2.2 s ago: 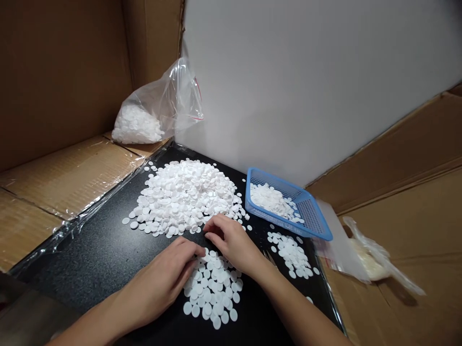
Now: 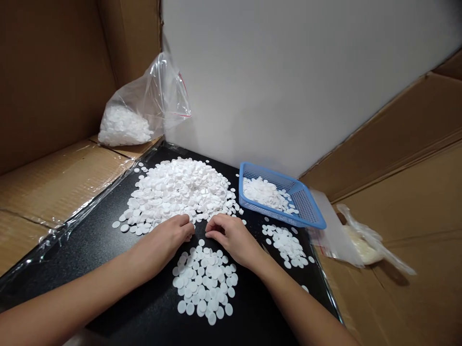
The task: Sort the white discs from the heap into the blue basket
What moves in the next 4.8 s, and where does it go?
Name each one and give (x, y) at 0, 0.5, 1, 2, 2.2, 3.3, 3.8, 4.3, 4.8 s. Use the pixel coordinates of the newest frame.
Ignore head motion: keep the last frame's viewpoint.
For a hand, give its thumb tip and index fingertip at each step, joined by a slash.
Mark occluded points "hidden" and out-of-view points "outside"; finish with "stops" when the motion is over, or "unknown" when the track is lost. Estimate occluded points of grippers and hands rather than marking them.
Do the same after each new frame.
left hand: (188, 233)/(187, 246) (189, 228)/(191, 240) (189, 226)/(190, 234) (174, 242)/(186, 244) (177, 245)/(185, 251) (170, 241)/(179, 245) (172, 240)/(179, 248) (168, 240)/(177, 245) (179, 247)/(191, 241)
right hand: (208, 232)/(207, 235) (208, 238)/(202, 235) (203, 242)/(201, 242) (197, 237)/(187, 235) (200, 236)/(190, 242) (199, 234)/(194, 235) (202, 240)/(200, 243) (197, 226)/(193, 227) (201, 232)/(201, 237)

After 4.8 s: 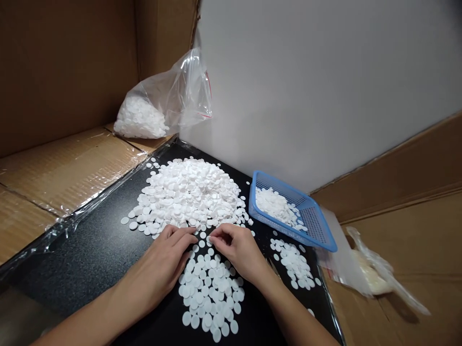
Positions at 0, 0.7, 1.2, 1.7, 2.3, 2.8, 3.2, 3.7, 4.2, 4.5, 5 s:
left hand: (189, 251)/(201, 246) (190, 250)/(204, 248) (191, 250)/(203, 250) (192, 251)/(203, 249) (201, 263)/(201, 268) (201, 263)/(202, 267) (207, 280)/(218, 264) (208, 287)/(223, 269) (203, 261)/(207, 250) (198, 257)/(202, 255) (200, 263)/(205, 257)
right hand: (211, 237)/(210, 242) (213, 240)/(212, 237) (224, 235)/(223, 239) (225, 238)/(225, 240) (233, 240)/(227, 243) (223, 243)/(214, 248) (229, 253)/(228, 255) (223, 251)/(223, 255) (214, 234)/(209, 233) (220, 239)/(222, 238) (216, 237)/(216, 241)

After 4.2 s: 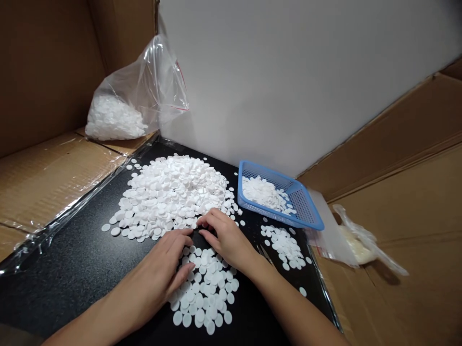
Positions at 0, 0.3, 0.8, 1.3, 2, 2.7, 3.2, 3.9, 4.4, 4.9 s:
left hand: (190, 260)/(195, 249) (185, 257)/(189, 255) (188, 262)/(192, 256) (184, 256)/(186, 261) (189, 233)/(190, 246) (227, 231)/(214, 223) (218, 223)/(204, 219) (179, 233)/(181, 241) (181, 246)/(190, 253) (185, 229)/(186, 239)
right hand: (203, 231)/(197, 231) (209, 235)/(210, 235) (205, 234)/(204, 239) (197, 238)/(201, 239) (219, 234)/(215, 235) (213, 222)/(216, 227) (210, 224)/(211, 229) (218, 228)/(211, 235) (211, 236)/(204, 243) (202, 239)/(203, 242)

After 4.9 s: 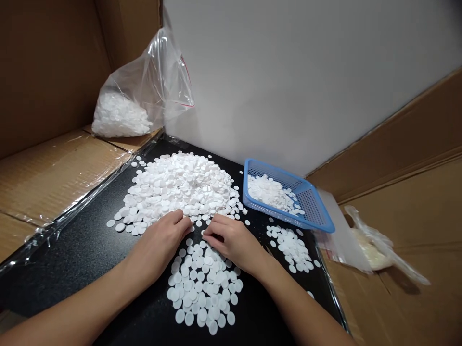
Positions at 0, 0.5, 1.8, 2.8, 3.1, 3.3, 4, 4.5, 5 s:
left hand: (188, 227)/(188, 236) (189, 231)/(188, 240) (176, 230)/(187, 234) (186, 232)/(201, 229) (195, 225)/(193, 238) (197, 222)/(196, 235) (188, 232)/(193, 237) (172, 231)/(184, 245) (172, 229)/(189, 226)
right hand: (204, 237)/(206, 241) (193, 237)/(197, 240) (201, 224)/(201, 230) (211, 231)/(212, 238) (217, 222)/(216, 223) (216, 221)/(215, 225) (217, 227)/(216, 232) (221, 230)/(219, 234) (208, 231)/(200, 237)

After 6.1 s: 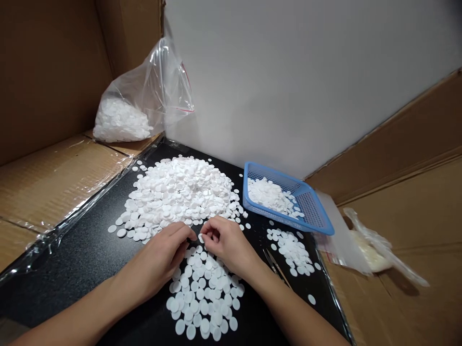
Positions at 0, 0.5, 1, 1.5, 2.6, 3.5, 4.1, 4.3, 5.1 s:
left hand: (184, 242)/(196, 246) (186, 248)/(203, 235) (186, 248)/(205, 232) (188, 245)/(204, 230) (189, 243)/(199, 243) (173, 226)/(187, 218) (176, 240)/(193, 239) (176, 235)/(189, 235) (182, 231)/(181, 240)
right hand: (204, 237)/(202, 240) (205, 237)/(206, 238) (204, 235)/(203, 241) (218, 227)/(216, 232) (210, 234)/(210, 240) (209, 240)/(193, 251) (204, 241)/(206, 242) (205, 235)/(203, 235) (206, 232)/(207, 233)

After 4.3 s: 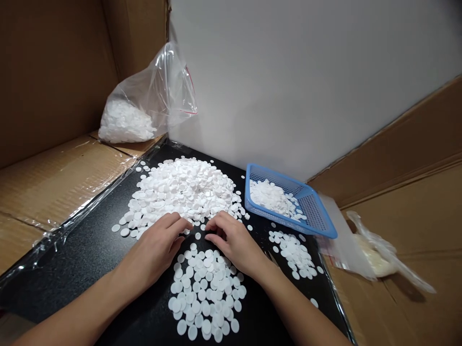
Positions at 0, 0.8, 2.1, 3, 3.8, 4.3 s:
left hand: (179, 235)/(192, 235) (185, 231)/(184, 239) (189, 230)/(191, 238) (181, 244)/(204, 227) (181, 233)/(191, 225) (173, 235)/(191, 222)
right hand: (207, 235)/(205, 235) (209, 232)/(209, 234) (205, 224)/(204, 223) (203, 227)/(195, 226) (199, 237)/(197, 237) (204, 225)/(202, 231)

